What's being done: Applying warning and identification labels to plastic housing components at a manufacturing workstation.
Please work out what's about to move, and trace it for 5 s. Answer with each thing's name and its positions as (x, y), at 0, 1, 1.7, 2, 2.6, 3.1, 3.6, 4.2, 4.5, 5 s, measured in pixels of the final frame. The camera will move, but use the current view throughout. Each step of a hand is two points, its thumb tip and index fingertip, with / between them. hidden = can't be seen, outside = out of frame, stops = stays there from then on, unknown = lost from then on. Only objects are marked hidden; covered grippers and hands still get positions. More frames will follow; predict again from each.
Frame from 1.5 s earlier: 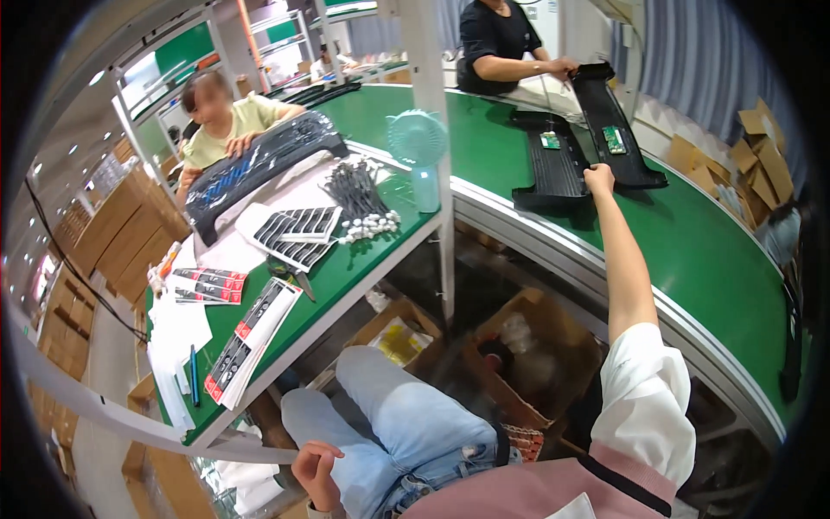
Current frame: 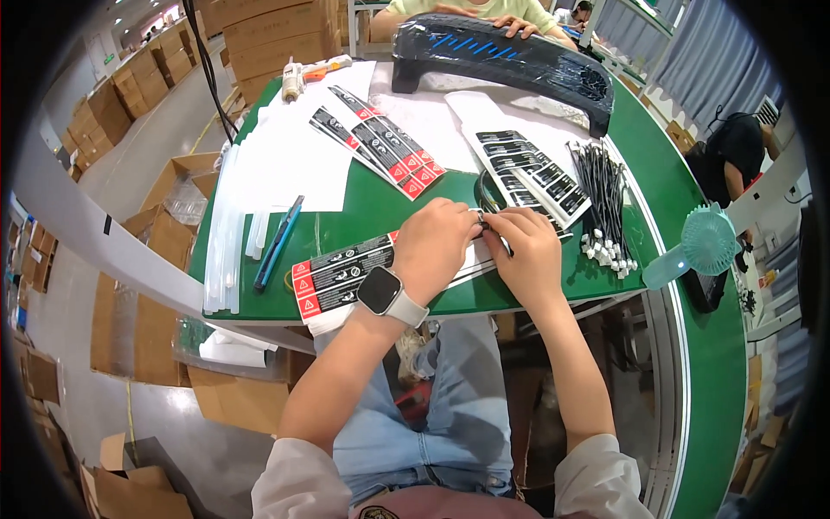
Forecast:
black plastic housing: (751, 259) (751, 259) (751, 259) (751, 259) (751, 259) (751, 259) (726, 372) hidden (626, 475) (448, 408)
red and black warning label: hidden (409, 357) (441, 344) (441, 339) (722, 334) (766, 328) (756, 341) hidden (666, 443) (426, 407)
sheet of warning labels: (383, 270) (392, 260) (396, 263) (396, 264) (399, 257) stops
left hand: (476, 230)/(472, 219) (452, 228)/(443, 216) (454, 233)/(448, 216) (454, 231)/(449, 214) (456, 212)/(452, 207) (464, 227)/(462, 223) (470, 206)/(474, 200) (680, 406)/(731, 394) (583, 467)/(649, 449) (369, 433)/(352, 412)
right hand: (491, 233)/(491, 222) (449, 373)/(440, 365) (476, 357)/(465, 354) (476, 356)/(465, 352) (702, 389)/(714, 369) (744, 347)/(764, 341) (727, 368)/(752, 348) unknown

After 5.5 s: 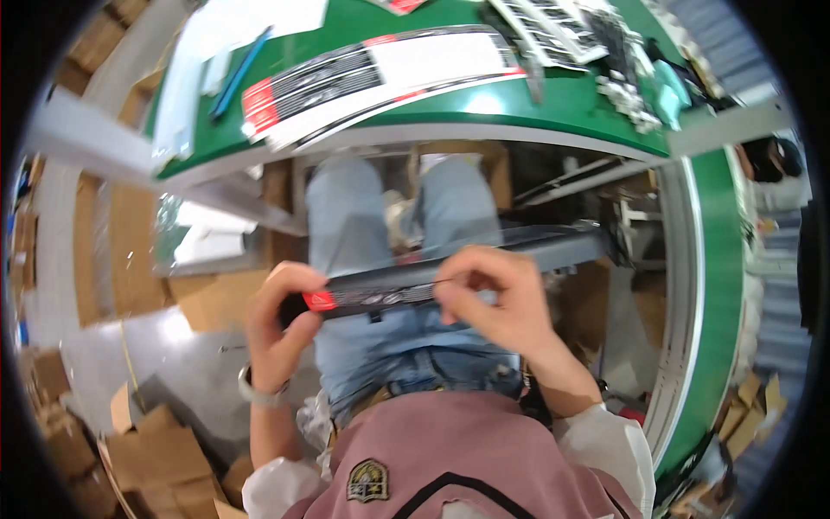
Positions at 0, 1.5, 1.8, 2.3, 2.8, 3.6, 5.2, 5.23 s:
black plastic housing: (447, 275) (389, 296) (397, 294) (411, 289) (464, 267) (730, 328) (737, 213) (737, 213)
red and black warning label: (376, 297) (370, 316) (369, 316) (370, 313) (354, 301) hidden hidden hidden
teal handheld fan: (669, 93) (669, 93) (669, 93) (669, 93) (669, 93) (669, 93) (712, 129) (711, 128)
left hand: (317, 310)/(318, 299) (329, 310)/(302, 318) (327, 310)/(285, 323) (323, 305)/(282, 320) (300, 289)/(277, 306) (489, 464)/(485, 459) (476, 287)/(470, 287) (480, 291)/(473, 290)
right hand: (446, 287)/(444, 282) (426, 296)/(441, 297) (427, 296)/(441, 300) (423, 295)/(444, 294) (442, 309)/(406, 281) (705, 388)/(702, 398) (670, 131)/(679, 136) (672, 131)/(680, 135)

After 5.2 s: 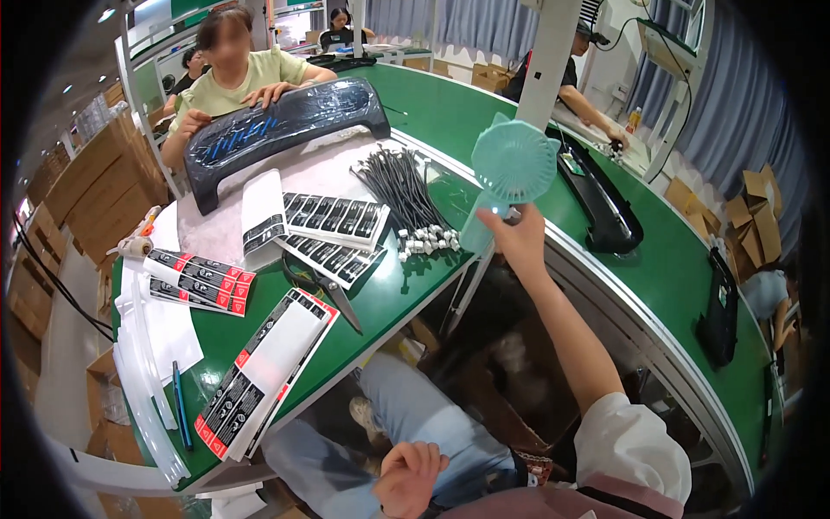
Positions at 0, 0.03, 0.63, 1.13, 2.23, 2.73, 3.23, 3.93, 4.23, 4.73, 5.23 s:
sheet of warning labels: (263, 371) (263, 371) (263, 371) (263, 371) (263, 371) (263, 371) (263, 371) (263, 371) (257, 376) (251, 379) (249, 381)
left hand: (409, 470)/(409, 468) (413, 470)/(413, 468) (437, 458)/(438, 458) (433, 451)/(435, 452) (431, 449)/(432, 448) unknown
right hand: (479, 215)/(492, 204) (481, 212)/(493, 201) (496, 194)/(510, 178) (492, 199)/(505, 190) (493, 204)/(503, 199) (491, 207)/(494, 196) (491, 208)/(495, 207) (405, 298)/(394, 287) (310, 301)/(306, 283) (301, 305)/(303, 298) (289, 314)/(287, 307)

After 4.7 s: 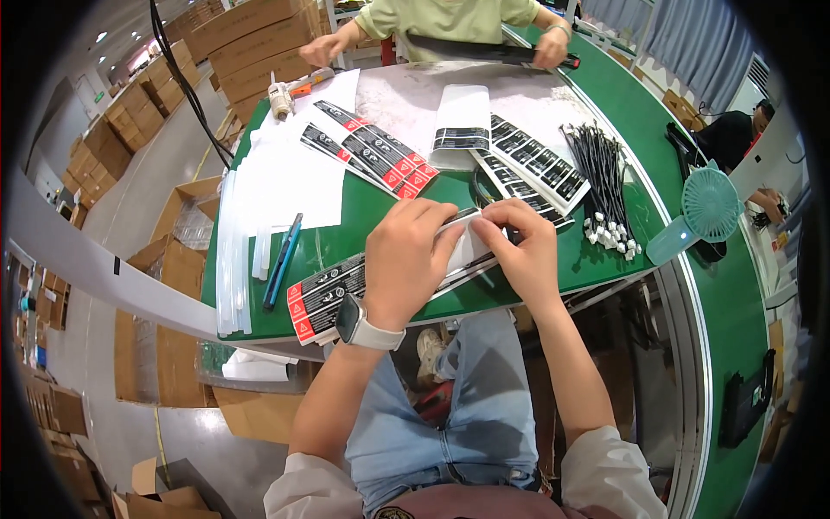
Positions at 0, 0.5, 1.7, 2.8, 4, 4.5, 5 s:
black plastic housing: (746, 400) (746, 400) (746, 400) (746, 400) (702, 431) (466, 422) (452, 384)
red and black warning label: hidden (445, 226) (435, 229) (482, 303) hidden (488, 404) (508, 308)
sheet of warning labels: (383, 270) (388, 273) (386, 269) (387, 238) stops
left hand: (458, 228)/(453, 214) (468, 219)/(463, 214) (456, 212)/(447, 212) (491, 346)/(480, 334) (593, 507)/(630, 507) (353, 418)/(367, 395) (360, 405)/(349, 387)
right hand: (478, 226)/(482, 221) (471, 230)/(474, 222) (470, 236)/(476, 228) (575, 288)/(573, 290) unknown

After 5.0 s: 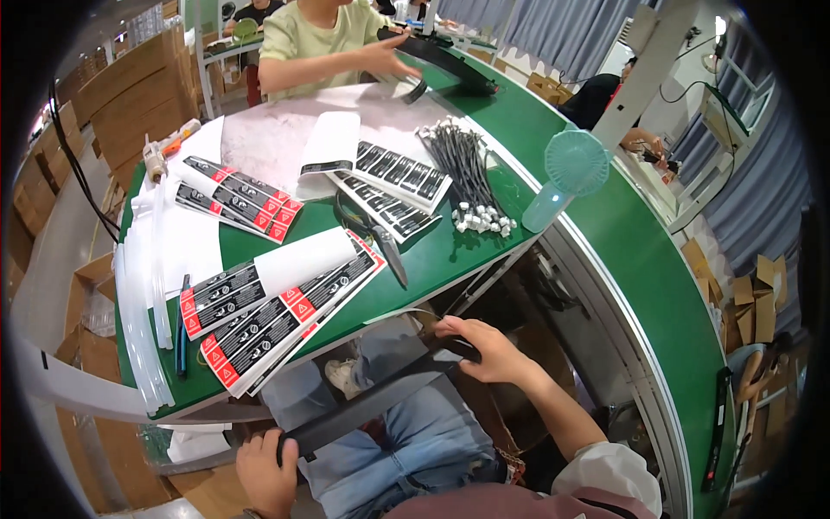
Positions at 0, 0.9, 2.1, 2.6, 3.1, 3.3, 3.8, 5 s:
black plastic housing: (376, 400) (319, 422) (328, 431) (340, 427) (350, 418) (360, 416) (428, 406) hidden
red and black warning label: (402, 314) (303, 437) (310, 451) (313, 451) (306, 454) (310, 455) (394, 378) hidden
left hand: (300, 446)/(283, 433) (281, 460)/(275, 463) (286, 462)/(266, 480) (283, 463)/(263, 480) (281, 463)/(264, 479) (274, 470)/(261, 483) (225, 491)/(224, 495) (267, 302)/(258, 281)
right hand: (463, 362)/(445, 318) (340, 413)/(342, 410) (346, 426)/(356, 423) (344, 428)/(355, 424) (364, 444)/(324, 433) (432, 392)/(399, 387) (570, 366)/(557, 351) (324, 290)/(311, 274)

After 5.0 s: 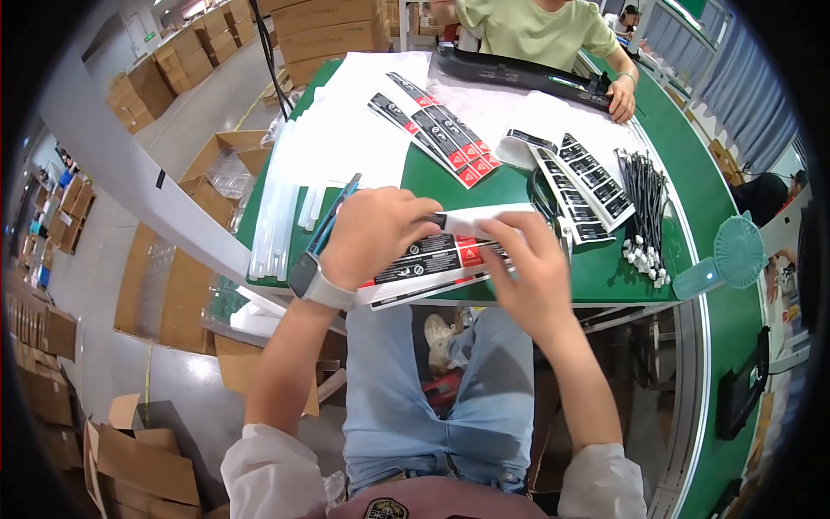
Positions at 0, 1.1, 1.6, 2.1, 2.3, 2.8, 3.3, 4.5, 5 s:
black plastic housing: (742, 392) (742, 392) (742, 392) (742, 392) (742, 392) (742, 392) (719, 501) (727, 478) (729, 469)
red and black warning label: hidden (425, 246) (424, 254) (424, 248) (422, 250) (394, 367) hidden hidden (756, 428)
sheet of warning labels: (434, 223) (443, 237) (441, 238) (452, 239) (451, 238) (474, 242) (499, 258) stops
left hand: (432, 234)/(431, 211) (439, 263)/(443, 230) (433, 266)/(439, 236) (422, 241)/(428, 227) (423, 237)/(429, 227) (392, 215)/(409, 222) (405, 223)/(406, 217) (508, 355)/(508, 356) (496, 354)/(495, 356)
right hand: (496, 251)/(494, 229) (459, 249)/(460, 239) (453, 252)/(457, 244) (451, 255)/(455, 244) (451, 255)/(453, 238) (440, 388)/(443, 379) unknown

